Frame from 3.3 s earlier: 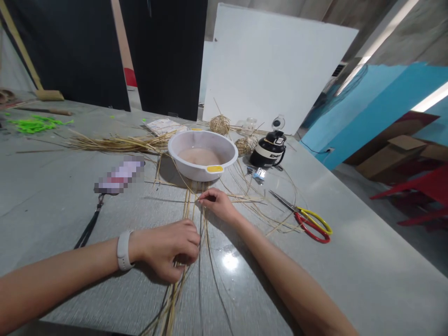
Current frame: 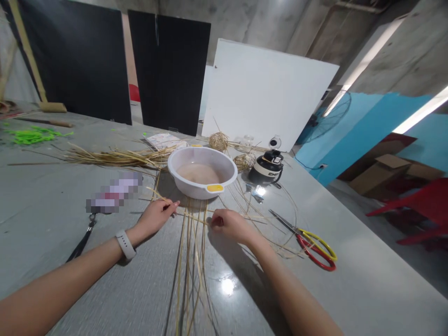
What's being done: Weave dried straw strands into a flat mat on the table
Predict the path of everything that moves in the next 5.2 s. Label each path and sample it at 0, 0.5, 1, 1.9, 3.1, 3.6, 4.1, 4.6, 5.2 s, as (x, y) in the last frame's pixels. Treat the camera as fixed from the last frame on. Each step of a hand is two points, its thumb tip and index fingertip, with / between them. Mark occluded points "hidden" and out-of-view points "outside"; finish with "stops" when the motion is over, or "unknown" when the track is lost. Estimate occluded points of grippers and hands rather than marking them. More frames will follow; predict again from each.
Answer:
left hand: (179, 202)/(174, 215) (178, 199)/(174, 212) (179, 201)/(174, 213) (179, 201)/(174, 214) (180, 202)/(177, 214) (184, 212)/(181, 223) (184, 214)/(181, 225) (186, 225)/(185, 227) (186, 226)/(190, 222)
right hand: (217, 228)/(212, 226) (215, 215)/(209, 216) (208, 219)/(208, 216) (206, 216)/(194, 209) (193, 226)/(198, 227) (192, 217)/(190, 215) (202, 225)/(200, 226) (194, 220)/(193, 222) (193, 222)/(191, 223)

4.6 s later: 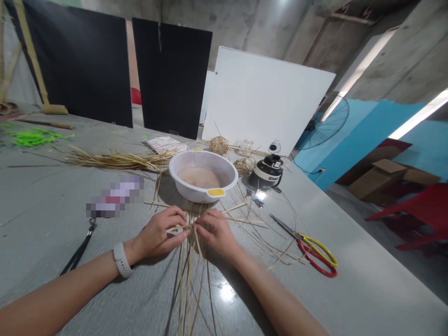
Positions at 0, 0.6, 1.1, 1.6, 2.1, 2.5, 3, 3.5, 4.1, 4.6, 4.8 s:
left hand: (187, 230)/(186, 232) (187, 231)/(191, 226) (187, 228)/(193, 231) (187, 221)/(190, 222) (191, 241)/(201, 240) (189, 210)/(182, 223) (186, 207)/(180, 217) (186, 206)/(181, 215) (186, 203)/(180, 214) (187, 208)/(183, 215) (186, 216)/(185, 218)
right hand: (195, 225)/(194, 226) (194, 227)/(191, 228) (194, 228)/(192, 229) (196, 225)/(194, 227) (195, 222)/(192, 224) (195, 224)/(190, 225) (212, 222)/(207, 222) (214, 219)/(209, 219) (204, 218)/(198, 217) (192, 220)/(186, 218) (192, 218)/(187, 218)

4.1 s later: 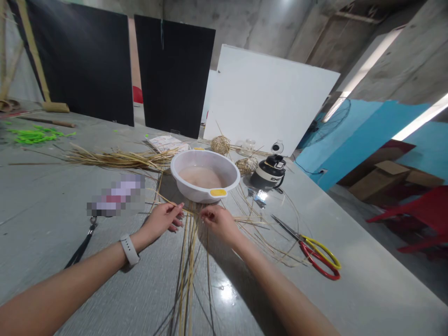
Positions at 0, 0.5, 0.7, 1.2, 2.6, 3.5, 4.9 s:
left hand: (188, 203)/(182, 214) (189, 208)/(185, 215) (188, 217)/(187, 218) (187, 236)/(191, 235) (190, 241)/(192, 244) (192, 252)/(200, 251) (188, 228)/(189, 224)
right hand: (206, 218)/(200, 218) (194, 220)/(188, 218) (194, 219)/(189, 218) (195, 216)/(190, 217) (194, 217)/(190, 217) (194, 218)/(191, 219) (203, 214)/(196, 212)

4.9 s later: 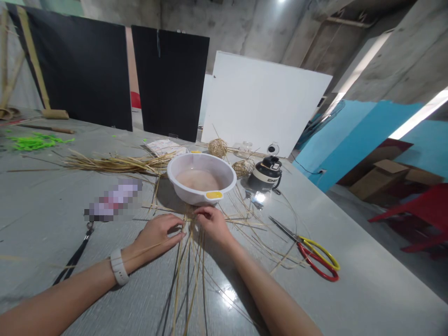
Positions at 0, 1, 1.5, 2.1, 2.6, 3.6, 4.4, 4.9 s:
left hand: (183, 232)/(185, 227) (185, 234)/(188, 231) (187, 235)/(192, 233) (189, 235)/(195, 235) (188, 234)/(192, 236) (184, 248)/(185, 252) (173, 265)/(177, 272) (177, 245)/(182, 250)
right hand: (199, 216)/(192, 215) (200, 221)/(193, 218) (207, 217)/(200, 216) (194, 223)/(195, 219) stops

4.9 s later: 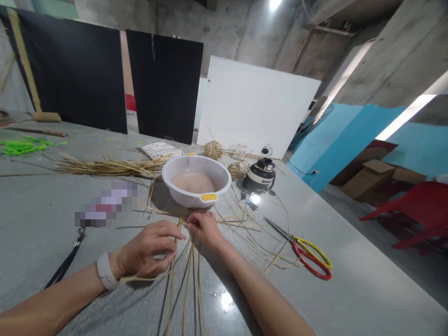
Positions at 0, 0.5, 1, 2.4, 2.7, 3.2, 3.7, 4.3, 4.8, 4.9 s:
left hand: (171, 248)/(176, 253) (173, 238)/(183, 237) (176, 241)/(182, 242) (179, 223)/(182, 224) (177, 215)/(180, 216) (177, 221)/(183, 221) (176, 231)/(191, 223) (176, 225)/(183, 220) stops

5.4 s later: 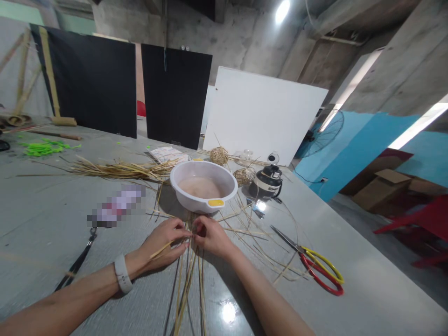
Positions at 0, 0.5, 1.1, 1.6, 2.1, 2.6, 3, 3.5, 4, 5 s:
left hand: (186, 241)/(193, 236) (186, 241)/(194, 241) (187, 241)/(191, 244) (188, 241)/(190, 245) (182, 242)/(186, 247) (188, 254)/(187, 246) (188, 258)/(191, 241) (188, 267)/(191, 241) stops
right hand: (195, 237)/(193, 228) (200, 235)/(195, 228) (207, 234)/(202, 233) (207, 251)/(201, 249) (197, 252)/(193, 249) (194, 251)/(194, 248) (201, 250)/(199, 251) (207, 240)/(208, 240) (210, 230)/(208, 231) (208, 248)/(197, 247)

